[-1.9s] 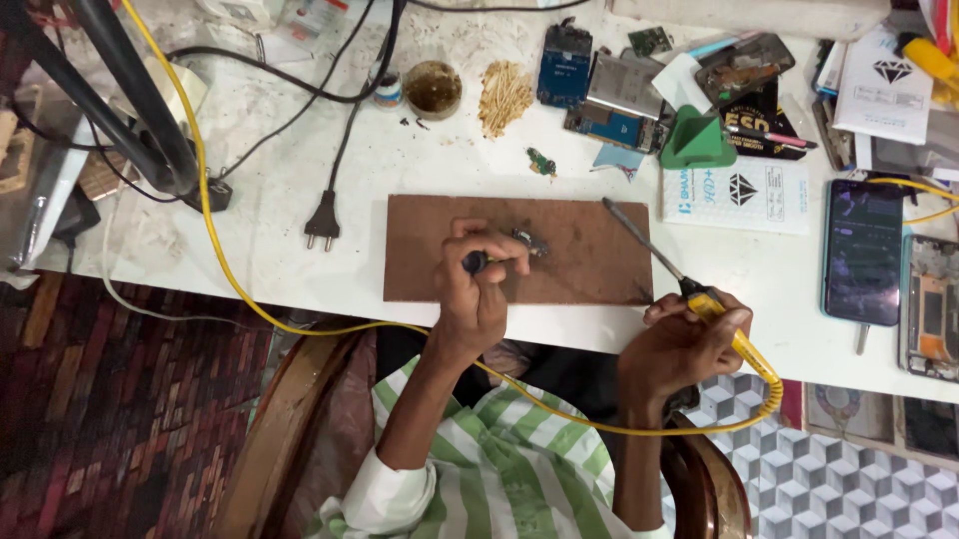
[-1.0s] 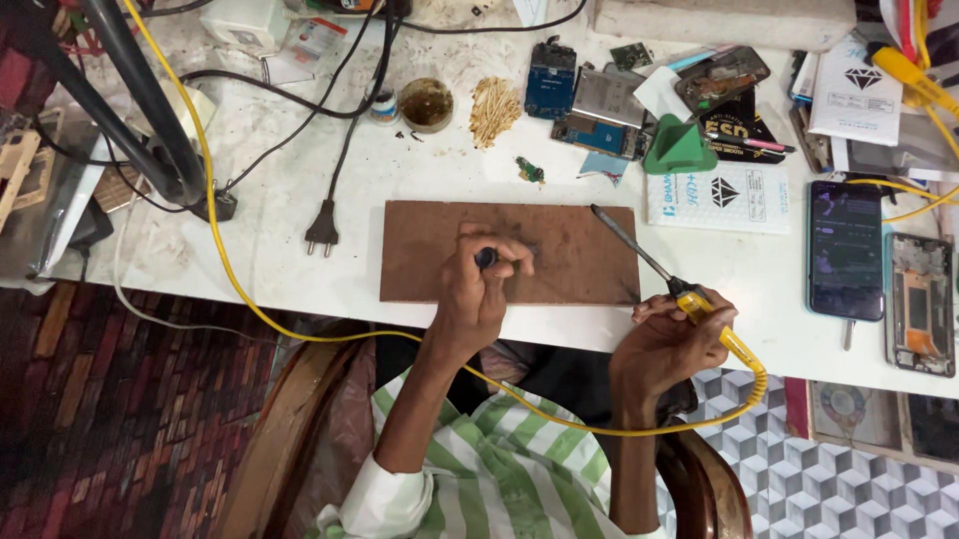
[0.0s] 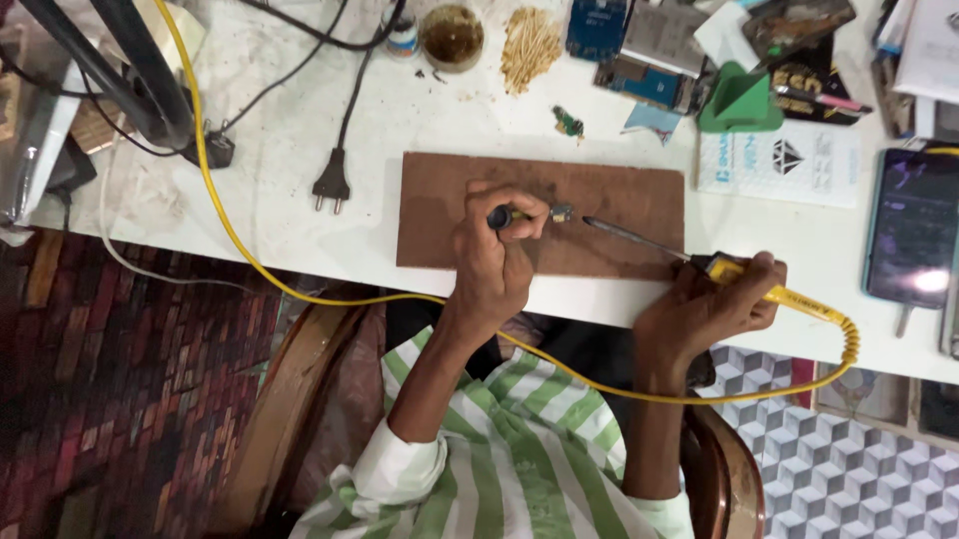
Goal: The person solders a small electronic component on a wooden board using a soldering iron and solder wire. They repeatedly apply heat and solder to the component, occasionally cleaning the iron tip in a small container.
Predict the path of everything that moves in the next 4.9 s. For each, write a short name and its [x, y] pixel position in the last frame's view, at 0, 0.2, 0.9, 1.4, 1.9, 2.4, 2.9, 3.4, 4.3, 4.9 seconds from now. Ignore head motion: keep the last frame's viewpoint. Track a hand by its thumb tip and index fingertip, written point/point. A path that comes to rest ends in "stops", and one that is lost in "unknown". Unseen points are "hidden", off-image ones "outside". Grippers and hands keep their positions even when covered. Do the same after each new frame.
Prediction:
yellow soldering iron: [713, 266] [704, 269] [695, 264] [696, 267] [706, 266] [697, 265] [695, 265] [691, 256] [678, 222] [753, 225]
small black-handled screwdriver: [506, 217] [506, 220] [509, 220] [520, 225] [525, 229] [517, 223] [514, 222] [517, 220] [510, 221] [506, 216]
left hand: [507, 225]/[523, 197] [507, 228]/[524, 189] [509, 232]/[530, 192] [519, 232]/[541, 199] [520, 231]/[539, 197] [520, 232]/[540, 195] [514, 236]/[534, 192] [520, 221]/[541, 186] [511, 219]/[531, 184] [510, 225]/[526, 181]
right hand: [772, 262]/[744, 274] [766, 261]/[740, 274] [754, 258]/[728, 273] [754, 259]/[722, 284] [765, 257]/[733, 271] [756, 259]/[723, 281] [754, 258]/[714, 279] [749, 241]/[711, 272] [705, 187]/[698, 230] [833, 230]/[786, 239]

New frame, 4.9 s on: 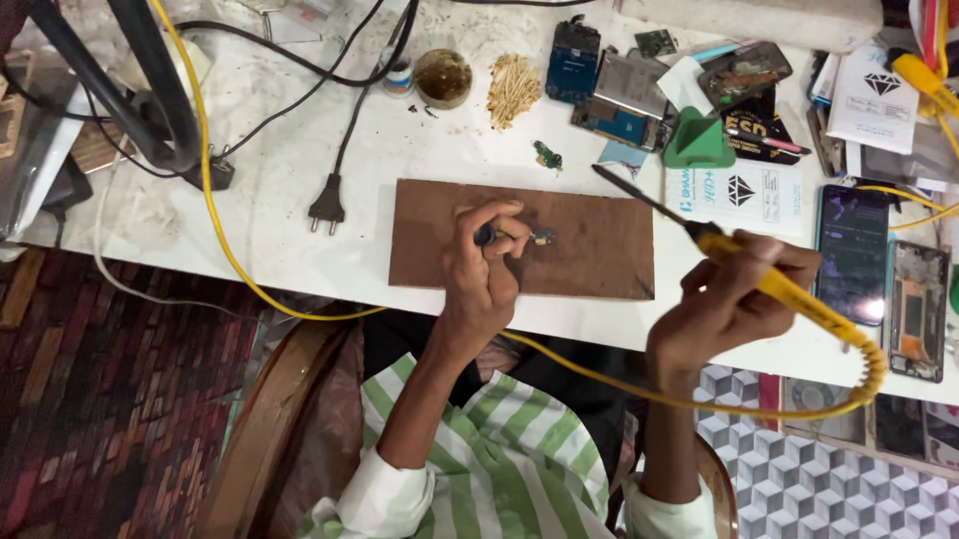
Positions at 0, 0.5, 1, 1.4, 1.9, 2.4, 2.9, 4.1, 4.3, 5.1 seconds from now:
yellow soldering iron: [710, 240] [691, 179] [550, 81] [525, 95] [517, 101] [724, 55] [855, 52] [746, 260] [729, 262] [724, 254]
small black-handled screwdriver: [490, 235] [487, 238] [498, 249] [503, 245] [503, 242] [491, 262] [662, 477] [519, 144] [538, 142] [526, 166]
left hand: [494, 244]/[508, 202] [491, 239]/[504, 210] [512, 246]/[518, 232] [508, 247]/[519, 229] [513, 242]/[523, 230] [516, 247]/[519, 239] [701, 416]/[697, 474] [530, 126]/[534, 122] [552, 133]/[552, 128] [538, 162]/[544, 155]
right hand: [776, 240]/[739, 252] [740, 187]/[725, 192] [569, 89]/[564, 70] [538, 111]/[531, 87] [527, 120]/[519, 93] [767, 93]/[746, 66] [910, 126]/[874, 75] [835, 281]/[772, 263] [816, 284]/[754, 267] [803, 282]/[744, 263]

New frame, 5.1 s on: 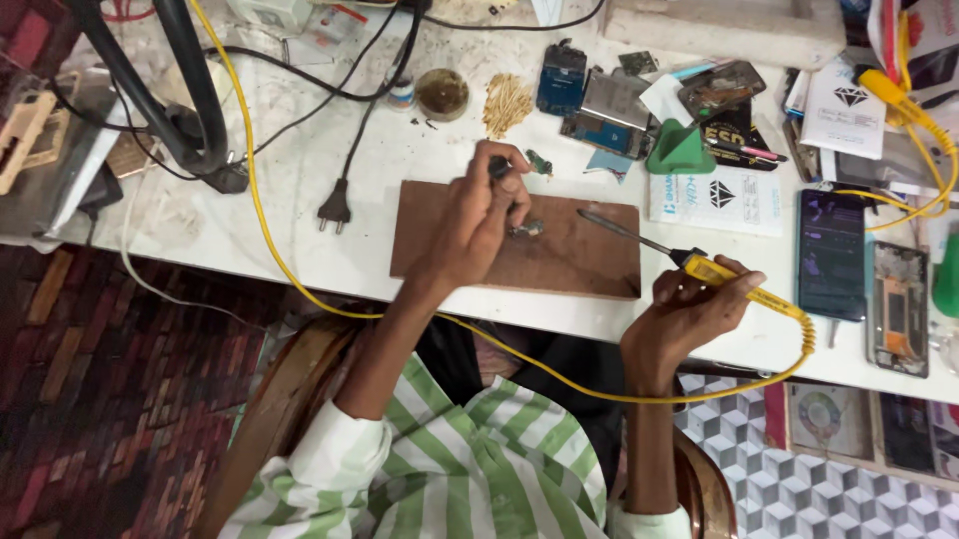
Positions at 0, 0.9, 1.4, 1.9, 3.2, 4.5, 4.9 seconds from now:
yellow soldering iron: [692, 262] [683, 263] [679, 268] [683, 267] [656, 280] stops
small black-handled screwdriver: [502, 180] [495, 169] [487, 179] [478, 179] [470, 192] stops
small circuit board with metal connector: [526, 228] [515, 229] [515, 240] [516, 242] [511, 243] stops
left hand: [512, 175]/[519, 171] [507, 158]/[512, 157] [499, 166]/[509, 167] [488, 167]/[498, 168] [479, 187]/[490, 187] [481, 187]/[488, 194] [483, 186]/[490, 186]
right hand: [764, 284]/[712, 270] [747, 283]/[702, 267] [747, 284]/[701, 270] [750, 285]/[704, 269] [721, 282]/[684, 277] [711, 278]/[673, 283] [708, 280]/[673, 286]

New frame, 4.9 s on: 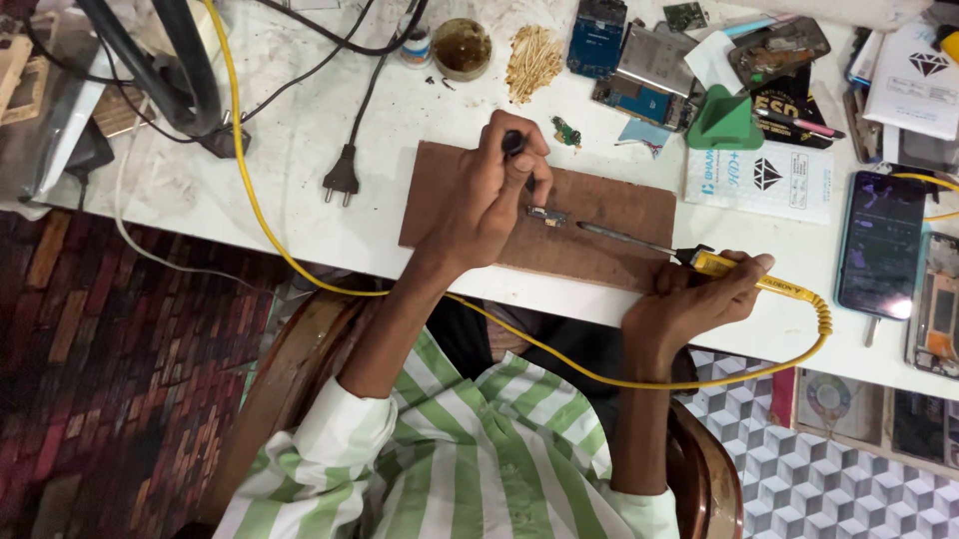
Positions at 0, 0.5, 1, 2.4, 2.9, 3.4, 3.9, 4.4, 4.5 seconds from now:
yellow soldering iron: [700, 260] [702, 262] [698, 262] [703, 264] [697, 265] [701, 268] [683, 275] stops
left hand: [527, 151]/[534, 148] [517, 151]/[536, 154] [519, 164]/[536, 163] stops
right hand: [771, 264]/[727, 265] [770, 268]/[726, 267] [771, 268]/[726, 265] [779, 274]/[733, 269] [772, 274]/[728, 268] [782, 273]/[733, 272] [756, 284]/[716, 283] [759, 273]/[714, 274] [761, 273]/[715, 276]

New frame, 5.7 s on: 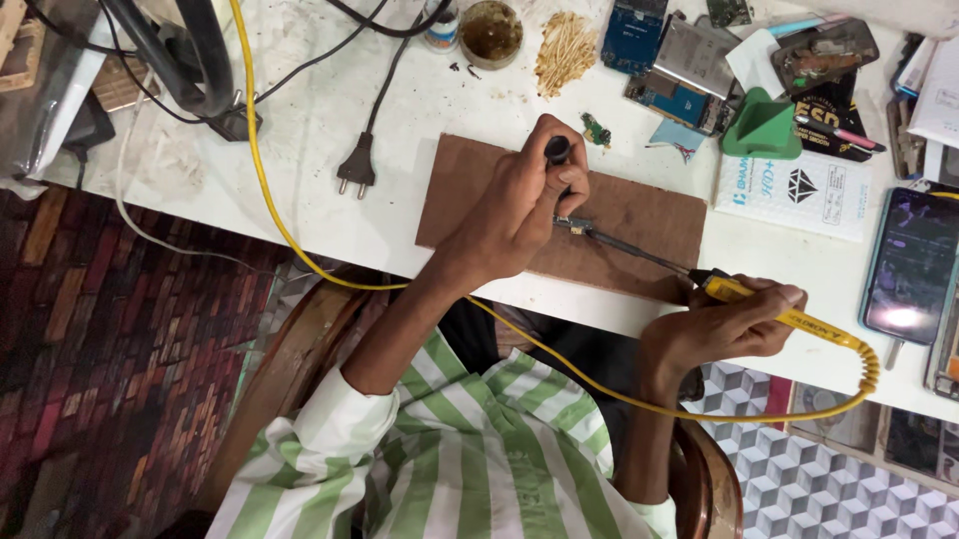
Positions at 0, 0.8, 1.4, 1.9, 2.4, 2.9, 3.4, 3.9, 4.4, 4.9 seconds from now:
yellow soldering iron: [713, 283] [673, 269] [681, 252] [685, 241] [689, 243] [682, 233] [695, 237] [708, 236] [692, 243] [834, 86]
right hand: [803, 293]/[744, 296] [728, 250]/[686, 273] [719, 247]/[709, 243] [717, 220]/[719, 234] [728, 216]/[715, 236] [702, 210]/[713, 210] [709, 213]/[720, 223] [713, 227]/[722, 221] [708, 227]/[705, 250] [865, 126]/[863, 101]

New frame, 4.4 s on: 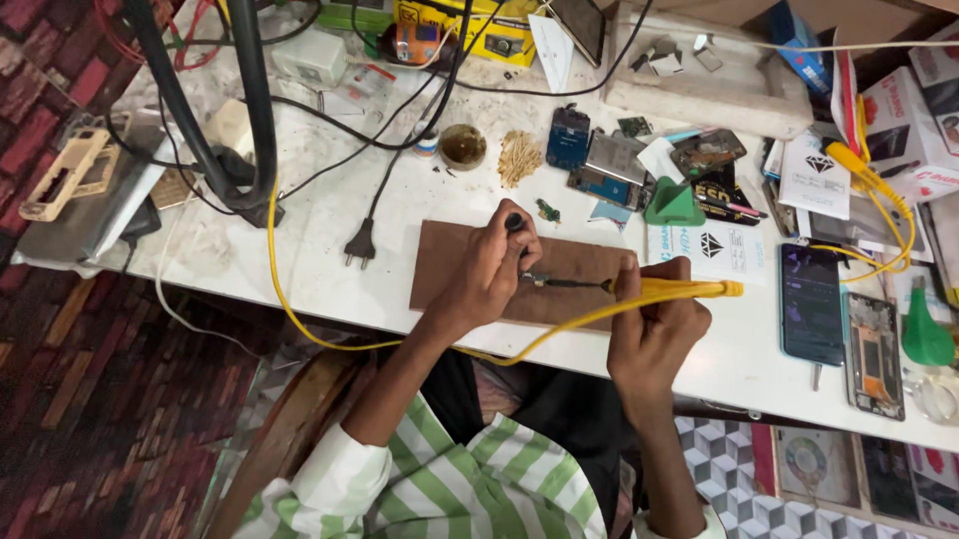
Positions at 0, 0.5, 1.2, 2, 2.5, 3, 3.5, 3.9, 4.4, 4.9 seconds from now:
yellow soldering iron: [623, 286] [693, 183] [574, 162] [534, 178] [537, 177] [699, 296] [678, 320] [677, 324] [672, 332] [682, 331]
small black-handled screwdriver: [517, 235] [516, 234] [498, 231] [508, 234] [507, 235] [514, 236] [503, 225] [510, 225] [505, 231] [507, 233]
left hand: [530, 229]/[526, 238] [529, 229]/[526, 238] [509, 223]/[507, 231] [518, 229]/[516, 238] [520, 230]/[517, 242] [523, 230]/[524, 242] [510, 218]/[512, 223] [519, 219]/[519, 226] [511, 219]/[515, 228] [510, 231]/[518, 236]
right hand: [631, 272]/[634, 291] [717, 204]/[715, 192] [602, 168]/[591, 151] [543, 200]/[531, 172] [554, 196]/[543, 169] [771, 306]/[722, 294] [733, 327]/[697, 321] [732, 336]/[697, 328] [730, 337]/[695, 329] [737, 341]/[698, 331]

